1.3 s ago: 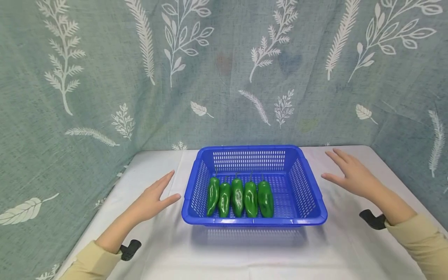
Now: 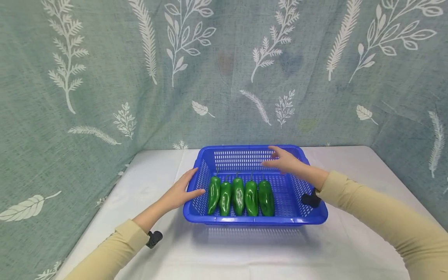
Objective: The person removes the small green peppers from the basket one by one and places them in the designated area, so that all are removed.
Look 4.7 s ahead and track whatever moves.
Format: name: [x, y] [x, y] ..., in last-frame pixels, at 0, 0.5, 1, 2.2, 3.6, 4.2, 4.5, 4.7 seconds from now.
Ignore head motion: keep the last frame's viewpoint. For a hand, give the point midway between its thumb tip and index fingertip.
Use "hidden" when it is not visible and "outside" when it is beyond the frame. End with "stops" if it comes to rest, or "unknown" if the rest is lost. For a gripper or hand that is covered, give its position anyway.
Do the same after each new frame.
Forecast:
small green pepper: [266, 198] [266, 198] [266, 198] [266, 200] [264, 183] [277, 166] [290, 159] [297, 157]
right hand: [257, 155] [254, 165] [254, 174] [254, 190] [255, 168] [269, 152] [282, 145] [289, 140]

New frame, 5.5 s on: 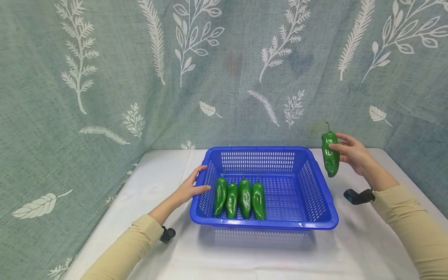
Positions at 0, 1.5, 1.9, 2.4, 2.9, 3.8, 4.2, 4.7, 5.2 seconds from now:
small green pepper: [330, 154] [331, 178] stops
right hand: [323, 139] [322, 164] [323, 166] [324, 168] [326, 167] [322, 145] [312, 139] [294, 140] [273, 148]

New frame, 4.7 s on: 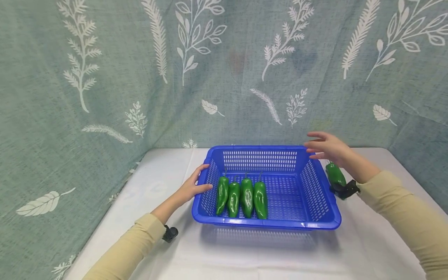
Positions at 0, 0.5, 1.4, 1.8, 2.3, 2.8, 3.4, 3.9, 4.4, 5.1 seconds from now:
small green pepper: [260, 200] [260, 200] [260, 200] [260, 200] [260, 200] [260, 201] [260, 202] [259, 201] [258, 197] [259, 185]
right hand: [297, 139] [276, 147] [257, 168] [253, 173] [251, 181] [251, 187] [250, 190] [248, 188] [246, 183] [248, 168]

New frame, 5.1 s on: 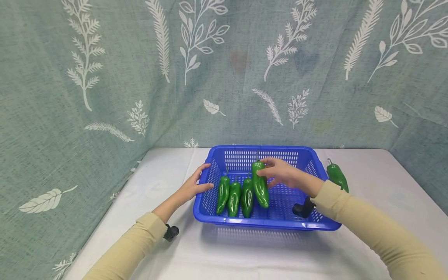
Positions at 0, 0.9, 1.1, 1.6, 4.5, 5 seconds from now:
small green pepper: [260, 184] [282, 171] [287, 169] [305, 160] hidden hidden
right hand: [249, 168] [271, 154] [277, 153] [295, 144] unknown

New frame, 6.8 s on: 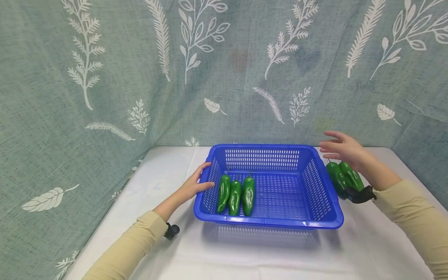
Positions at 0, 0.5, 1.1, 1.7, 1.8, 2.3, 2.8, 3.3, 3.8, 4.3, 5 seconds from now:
right hand: [312, 137] [287, 146] [268, 156] [254, 167] [252, 168] [247, 176] [244, 182] [241, 184] [237, 184] [238, 184] [239, 177]

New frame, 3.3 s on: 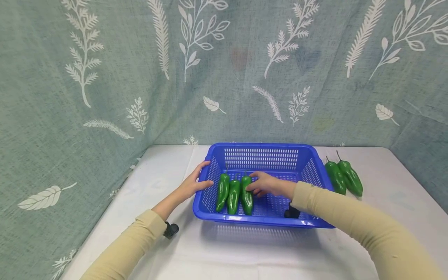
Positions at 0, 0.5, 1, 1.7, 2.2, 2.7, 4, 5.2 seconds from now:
small green pepper: [246, 195] [246, 196] [246, 196] [248, 190] [249, 182] [259, 173] [322, 151] hidden
right hand: [240, 183] [236, 183] [237, 183] [238, 176] [240, 167] [251, 158] [316, 135] unknown

